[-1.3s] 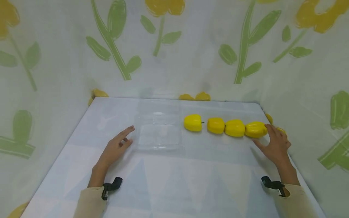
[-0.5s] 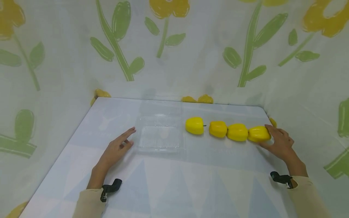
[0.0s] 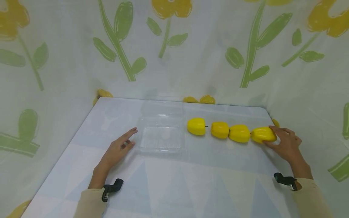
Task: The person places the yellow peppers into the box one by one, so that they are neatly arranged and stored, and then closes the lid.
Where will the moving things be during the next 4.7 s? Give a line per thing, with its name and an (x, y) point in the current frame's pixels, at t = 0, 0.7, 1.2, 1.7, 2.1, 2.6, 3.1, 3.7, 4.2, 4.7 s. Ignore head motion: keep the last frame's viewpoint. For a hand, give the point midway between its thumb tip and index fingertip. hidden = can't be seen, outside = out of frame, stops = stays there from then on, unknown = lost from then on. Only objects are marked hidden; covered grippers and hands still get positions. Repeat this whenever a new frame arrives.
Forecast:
yellow bell pepper: (263, 135) (272, 138) (269, 137) (262, 136) (253, 135) (240, 132) (228, 130) (218, 128) (207, 127) (198, 126)
right hand: (267, 134) (277, 136) (274, 137) (266, 136) (256, 135) (242, 133) (231, 131) (220, 129) (209, 128) (201, 127)

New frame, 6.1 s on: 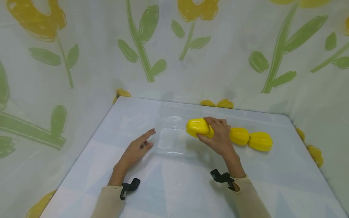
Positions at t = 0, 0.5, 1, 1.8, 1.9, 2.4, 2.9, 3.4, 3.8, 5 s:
yellow bell pepper: (198, 127) (193, 126) (188, 126) (180, 125) (179, 125) (176, 125) (173, 126) (171, 127) stops
right hand: (200, 128) (195, 126) (190, 126) (182, 125) (181, 124) (176, 125) (174, 125) (171, 125) (170, 128) (171, 128)

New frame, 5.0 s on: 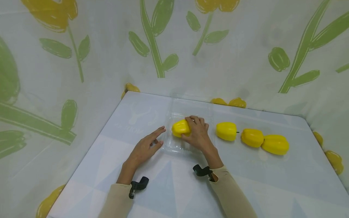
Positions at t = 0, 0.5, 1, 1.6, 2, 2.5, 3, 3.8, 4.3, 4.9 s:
right hand: (182, 127) (181, 127) (182, 128) (182, 127) (189, 124) (198, 123) (210, 122) (227, 123) (240, 123) (251, 125)

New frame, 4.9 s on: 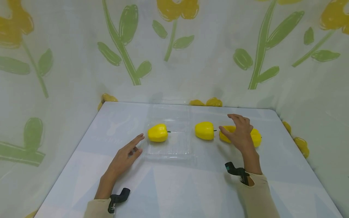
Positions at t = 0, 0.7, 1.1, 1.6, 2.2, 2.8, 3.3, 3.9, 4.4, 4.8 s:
yellow bell pepper: (252, 137) (252, 137) (252, 137) (252, 137) (250, 137) (252, 137) (259, 135) (258, 129) (250, 126) (241, 124)
right hand: (224, 122) (235, 123) (241, 124) (246, 126) (249, 132) (254, 135) (263, 132) (262, 127) (254, 125) (245, 123)

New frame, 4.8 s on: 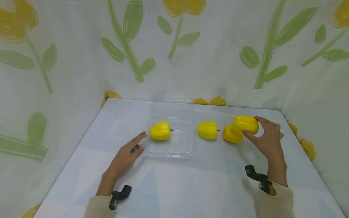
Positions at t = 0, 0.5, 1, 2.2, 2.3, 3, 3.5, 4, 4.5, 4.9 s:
yellow bell pepper: (245, 125) (240, 124) (233, 122) (217, 120) (216, 120) (210, 121) (205, 121) (199, 122) (195, 122) (192, 123)
right hand: (250, 124) (244, 123) (236, 121) (219, 121) (218, 121) (212, 122) (207, 122) (201, 122) (197, 122) (193, 122)

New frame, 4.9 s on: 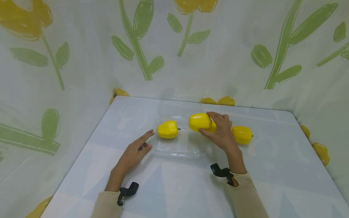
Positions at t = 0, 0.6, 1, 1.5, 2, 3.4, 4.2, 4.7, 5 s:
yellow bell pepper: (200, 122) (194, 124) (192, 125) (192, 126) (190, 127) (189, 129) stops
right hand: (202, 122) (195, 124) (193, 125) (193, 125) (191, 126) (190, 129) (195, 127) (208, 124) (213, 123)

